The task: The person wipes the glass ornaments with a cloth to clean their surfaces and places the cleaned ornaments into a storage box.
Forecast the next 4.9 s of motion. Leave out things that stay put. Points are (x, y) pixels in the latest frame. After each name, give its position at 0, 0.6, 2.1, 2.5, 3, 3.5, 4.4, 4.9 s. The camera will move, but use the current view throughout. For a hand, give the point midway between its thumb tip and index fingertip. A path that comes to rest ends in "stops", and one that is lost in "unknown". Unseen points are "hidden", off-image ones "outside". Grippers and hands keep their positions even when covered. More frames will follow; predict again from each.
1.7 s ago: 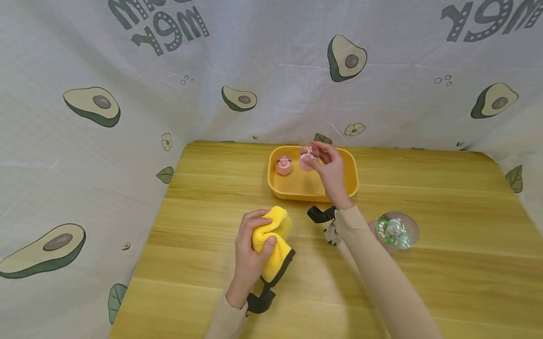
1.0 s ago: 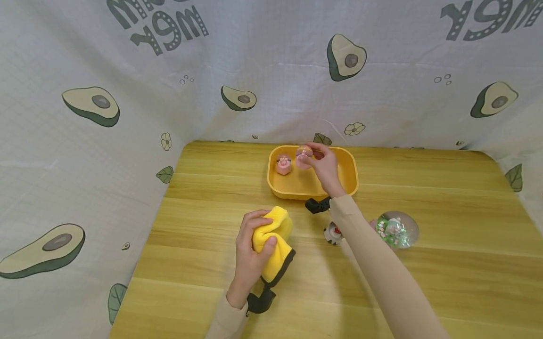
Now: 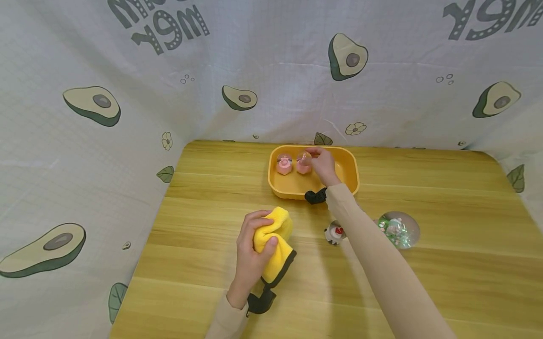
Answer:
right hand: (314, 155) (313, 156) (334, 156) (345, 179) (356, 209) (364, 223) (350, 237) (348, 238)

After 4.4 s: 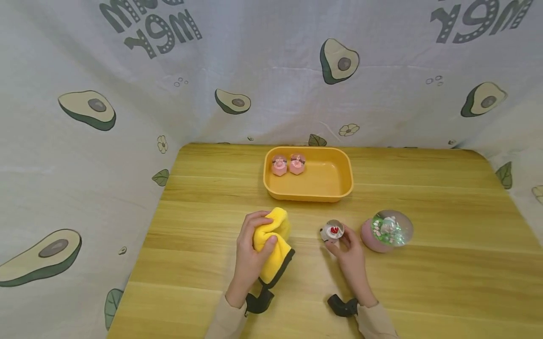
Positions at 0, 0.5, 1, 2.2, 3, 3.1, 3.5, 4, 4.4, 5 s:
yellow cloth with dark trim: (273, 244) (273, 244) (274, 245) (278, 243) (283, 241) (283, 241) (290, 246) (292, 246) (287, 244) (286, 245)
Santa snow globe with white base: (332, 232) (331, 232) (331, 231) (327, 228) (305, 243) (304, 242) (304, 241) (304, 240) (300, 238) (300, 242)
left hand: (284, 231) (284, 232) (285, 232) (288, 231) (295, 226) (296, 226) (303, 234) (306, 237) (299, 233) (298, 235)
right hand: (344, 236) (342, 237) (341, 237) (342, 233) (327, 249) (325, 250) (323, 248) (321, 244) (315, 243) (315, 246)

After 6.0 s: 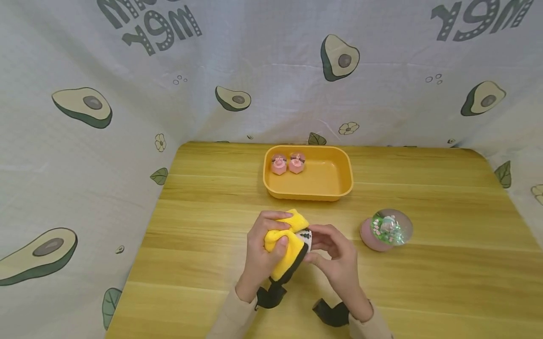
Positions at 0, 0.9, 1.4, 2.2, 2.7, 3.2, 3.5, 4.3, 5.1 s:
yellow cloth with dark trim: (287, 243) (287, 244) (282, 240) (284, 240) (278, 236) (284, 240) (283, 238) (284, 241) (288, 241)
left hand: (298, 234) (299, 236) (293, 233) (295, 233) (288, 227) (295, 234) (294, 232) (295, 234) (298, 238)

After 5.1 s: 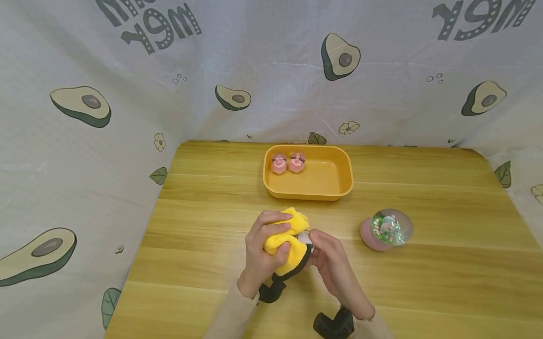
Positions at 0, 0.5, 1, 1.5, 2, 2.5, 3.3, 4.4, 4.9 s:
yellow cloth with dark trim: (288, 241) (283, 235) (274, 233) (275, 234) (273, 235) (275, 235) (279, 239) (281, 236) (283, 236)
Santa snow globe with white base: (303, 239) (302, 238) (310, 229) (317, 227) (325, 225) (329, 228) (319, 230) (308, 231) (305, 234)
left hand: (299, 238) (288, 229) (279, 226) (278, 226) (277, 227) (278, 228) (286, 230) (286, 223) (294, 222)
right hand: (317, 240) (318, 238) (333, 234) (334, 230) (335, 233) (337, 228) (326, 232) (324, 235) (320, 240)

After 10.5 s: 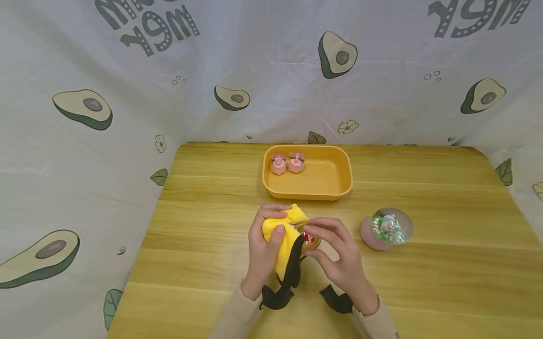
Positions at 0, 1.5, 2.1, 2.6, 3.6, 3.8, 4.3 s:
yellow cloth with dark trim: (285, 240) (283, 235) (284, 235) (279, 234) (274, 236) stops
Santa snow globe with white base: (306, 237) (302, 232) (307, 233) (314, 230) (321, 201) (321, 192) (322, 175)
left hand: (295, 222) (294, 225) (295, 227) (288, 225) (283, 227) stops
right hand: (315, 243) (320, 235) (323, 234) (328, 226) (333, 196) (334, 186) (335, 168)

